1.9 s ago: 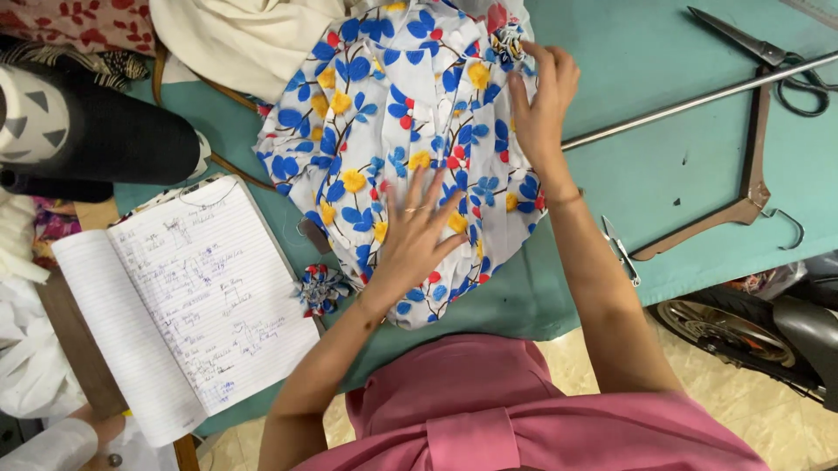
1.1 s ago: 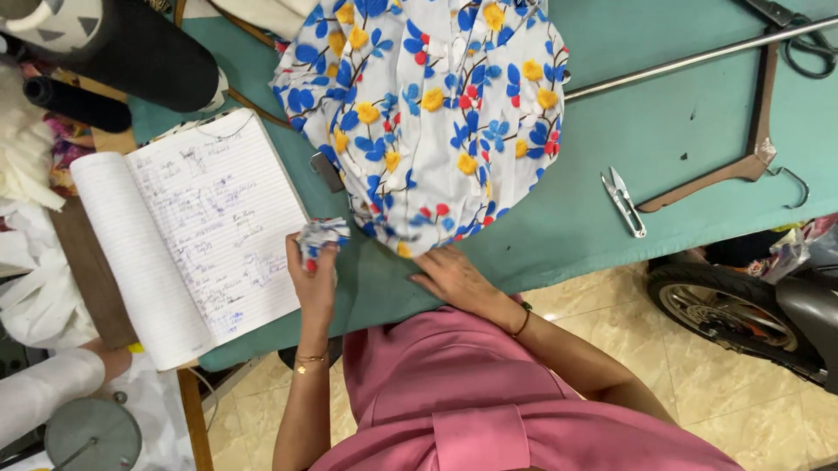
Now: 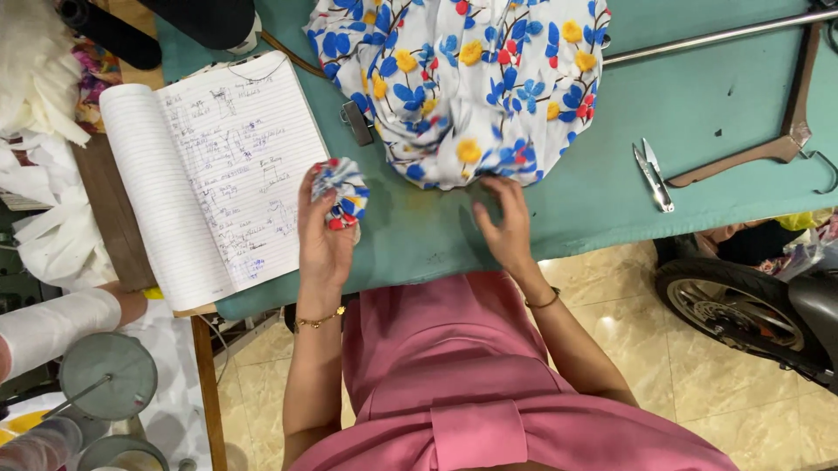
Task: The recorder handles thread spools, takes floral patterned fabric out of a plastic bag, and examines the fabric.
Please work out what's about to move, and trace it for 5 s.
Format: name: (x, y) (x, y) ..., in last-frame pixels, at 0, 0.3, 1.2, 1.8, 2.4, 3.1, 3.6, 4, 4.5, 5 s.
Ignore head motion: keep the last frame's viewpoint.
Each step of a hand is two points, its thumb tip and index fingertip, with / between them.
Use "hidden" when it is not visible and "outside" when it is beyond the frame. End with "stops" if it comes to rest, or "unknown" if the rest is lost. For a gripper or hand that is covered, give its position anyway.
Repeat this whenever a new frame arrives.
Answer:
white floral patterned garment: (461, 55) (450, 64) (454, 91) stops
blue and red fabric rosette: (340, 192) (413, 195) (480, 69) (477, 67) (503, 73) (501, 92) (591, 99) (591, 87) (596, 89) (561, 107)
left hand: (331, 195)/(317, 165) (418, 200)/(396, 143) (482, 85)/(454, 30) (477, 90)/(460, 43) (500, 103)/(476, 46) (477, 98)/(481, 85) (470, 149)/(480, 162) (443, 165)/(449, 165) (445, 187)/(440, 179) (549, 106)/(554, 40)
right hand: (486, 199)/(493, 182) (461, 189)/(463, 162) (561, 88)/(558, 75) outside (526, 90)/(522, 66) (525, 84)/(516, 70) (606, 89)/(596, 84) (613, 66)/(600, 55) (588, 74)/(575, 66) (554, 88)/(537, 83)

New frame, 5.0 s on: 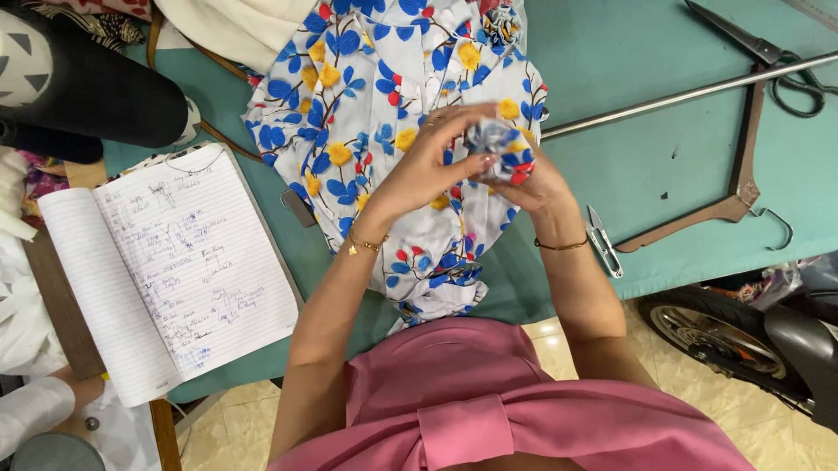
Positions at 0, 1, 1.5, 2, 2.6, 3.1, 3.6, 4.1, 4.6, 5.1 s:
blue and red fabric rosette: (500, 150) (450, 152) (444, 127) (473, 119) (479, 125) (477, 129) (437, 120) stops
small silver thread snips: (604, 243) (604, 243) (604, 243) (631, 215) (519, 173) (505, 154) (623, 172) (612, 168) stops
left hand: (485, 152)/(481, 96) (466, 164)/(463, 155) (460, 135)/(456, 112) (485, 142)/(470, 104) (478, 153)/(466, 126) (471, 161)/(469, 131) (442, 157)/(441, 131) (422, 129)/(406, 119) (411, 117)/(402, 112) (409, 115)/(422, 116)
right hand: (501, 131)/(485, 127) (500, 137)/(490, 140) (617, 190)/(622, 177) (613, 214)/(619, 207) (499, 172)/(481, 184) (491, 166)/(487, 172) (605, 160)/(623, 158) (472, 128)/(473, 111) (447, 120)/(451, 114) (455, 115)/(453, 106)

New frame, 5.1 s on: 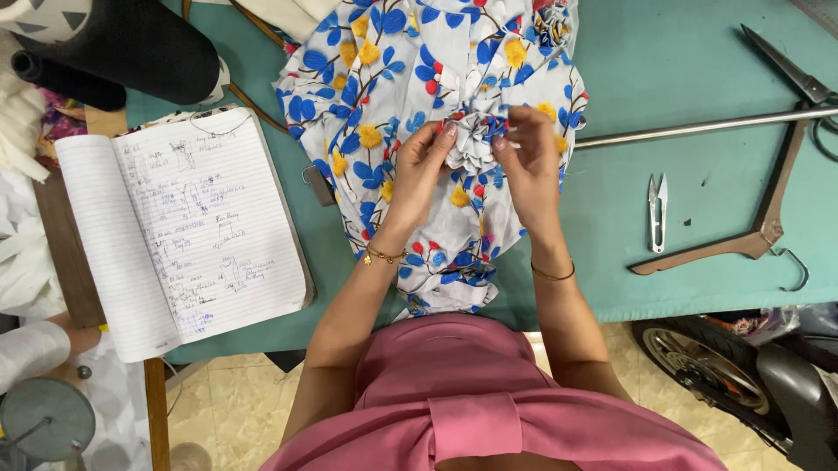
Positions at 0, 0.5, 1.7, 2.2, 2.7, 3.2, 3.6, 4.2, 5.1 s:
blue and red fabric rosette: (474, 140) (475, 138) (463, 140) (465, 150) (476, 142) (473, 149) (470, 151) (480, 103) (481, 101)
left hand: (450, 129)/(462, 130) (457, 141)/(464, 120) (454, 147)/(453, 123) (459, 149)/(458, 125) (454, 143)/(461, 119) (449, 141)/(456, 122) (447, 146)/(451, 138) (442, 113)/(442, 102) (481, 203)/(480, 149)
right hand: (498, 135)/(497, 126) (492, 149)/(503, 134) (501, 144)/(504, 131) (493, 147)/(491, 132) (528, 118)/(527, 93) (487, 161)/(491, 130) (486, 162)/(489, 138) (494, 105)/(499, 78) (570, 25)/(570, 24)

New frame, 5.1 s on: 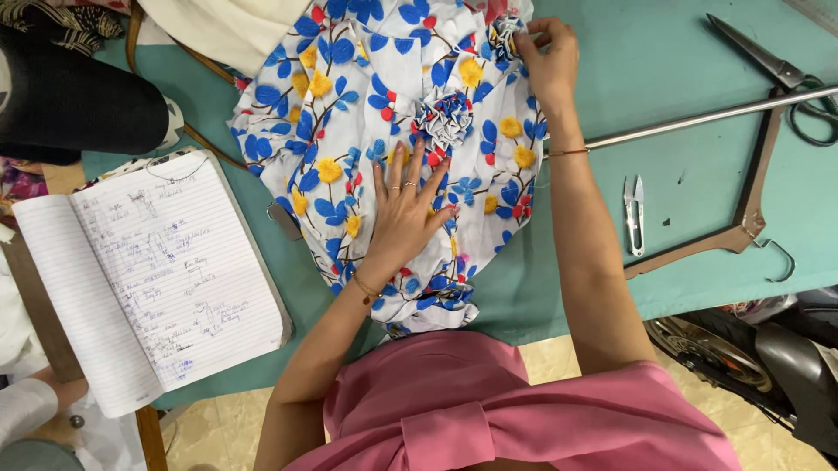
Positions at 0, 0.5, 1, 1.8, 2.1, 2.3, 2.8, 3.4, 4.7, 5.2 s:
blue and yellow fabric rosette: (509, 41) (516, 36) (492, 92) (464, 141) (464, 142) (466, 142) (471, 142) (476, 144) (468, 152) (462, 149)
left hand: (457, 213)/(449, 161) (452, 191)/(446, 159) (468, 146)/(458, 110) (465, 142)/(459, 116) (456, 136)/(465, 117) (452, 136)/(462, 116) (462, 148)/(459, 115) (464, 166)/(464, 136) (460, 153)/(450, 126) (444, 145)/(454, 137)
right hand: (530, 28)/(530, 27) (520, 46)/(523, 42) (515, 93)/(511, 78) (492, 133)/(494, 113) (492, 132)/(494, 114) (494, 131)/(494, 115) (507, 128)/(497, 119) (478, 154)/(501, 123) (503, 142)/(492, 121) (493, 139)/(481, 133)

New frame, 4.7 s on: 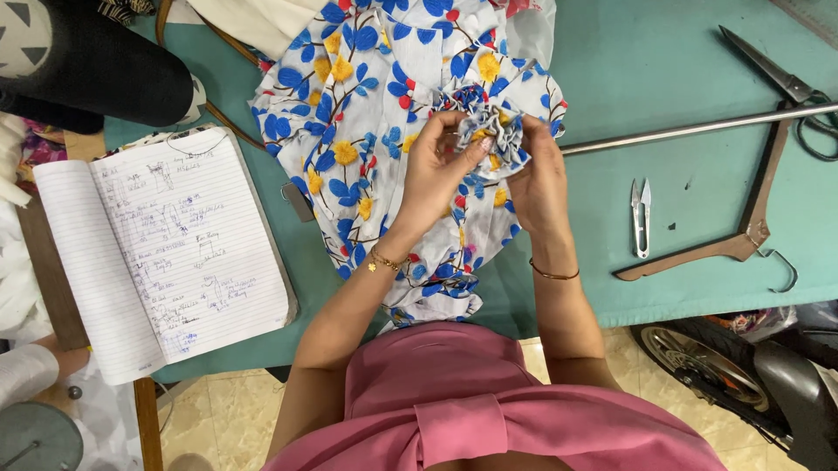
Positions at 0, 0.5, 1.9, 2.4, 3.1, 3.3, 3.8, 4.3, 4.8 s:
blue and red fabric rosette: (461, 103) (461, 103) (483, 98) (479, 101) (469, 102) (466, 102) (446, 96) (426, 89) (426, 97)
blue and yellow fabric rosette: (495, 140) (487, 138) (530, 121) (516, 102) (516, 109) (509, 108) (509, 105) (505, 114) (511, 100)
left hand: (483, 144)/(474, 117) (468, 135)/(477, 129) (482, 128)/(474, 101) (461, 129)/(465, 115) (438, 113)/(428, 90) (456, 114)/(432, 96) (425, 98)/(424, 95) (402, 87)/(408, 80) (427, 104)/(414, 70)
right hand: (526, 136)/(516, 114) (516, 133)/(504, 126) (553, 122)/(569, 90) (532, 91)/(541, 61) (558, 84)/(547, 70) (527, 109)/(538, 74) (527, 98)/(539, 69) (540, 90)/(534, 73) (530, 97)/(528, 90)

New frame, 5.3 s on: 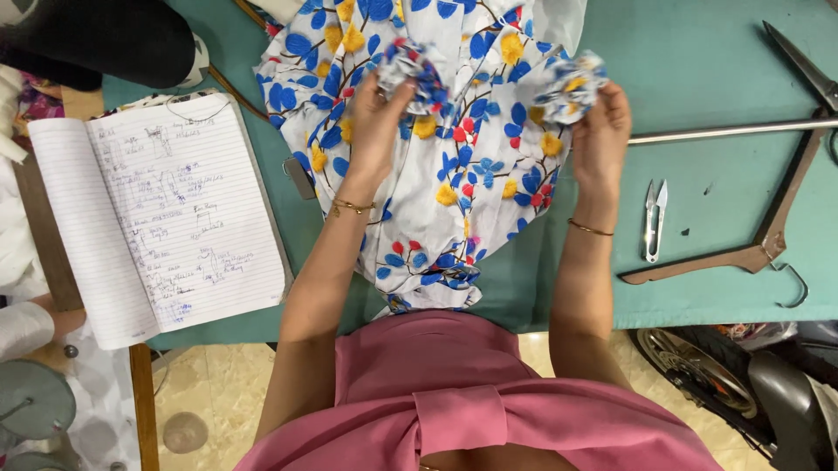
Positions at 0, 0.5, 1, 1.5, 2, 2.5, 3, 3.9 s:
white floral patterned garment: (419, 131) (419, 131) (419, 131) (418, 122) (398, 110) (402, 116) stops
blue and red fabric rosette: (411, 79) (474, 93) (453, 86) (453, 86) (453, 86) (421, 72) stops
blue and yellow fabric rosette: (571, 88) (530, 107) (525, 98) (525, 98) (525, 98) (484, 62) (540, 27) (479, 60)
left hand: (418, 90)/(412, 72) (475, 94)/(462, 80) (415, 74)/(407, 39) (359, 5)/outside (311, 4)/outside (416, 70)/(409, 59) (417, 65)/(407, 57) (423, 69)/(404, 30)
right hand: (586, 93)/(585, 84) (567, 94)/(565, 85) (581, 72)/(567, 61) (559, 52)/(566, 41) outside (483, 70)/(491, 23) outside (481, 46)/(484, 13)

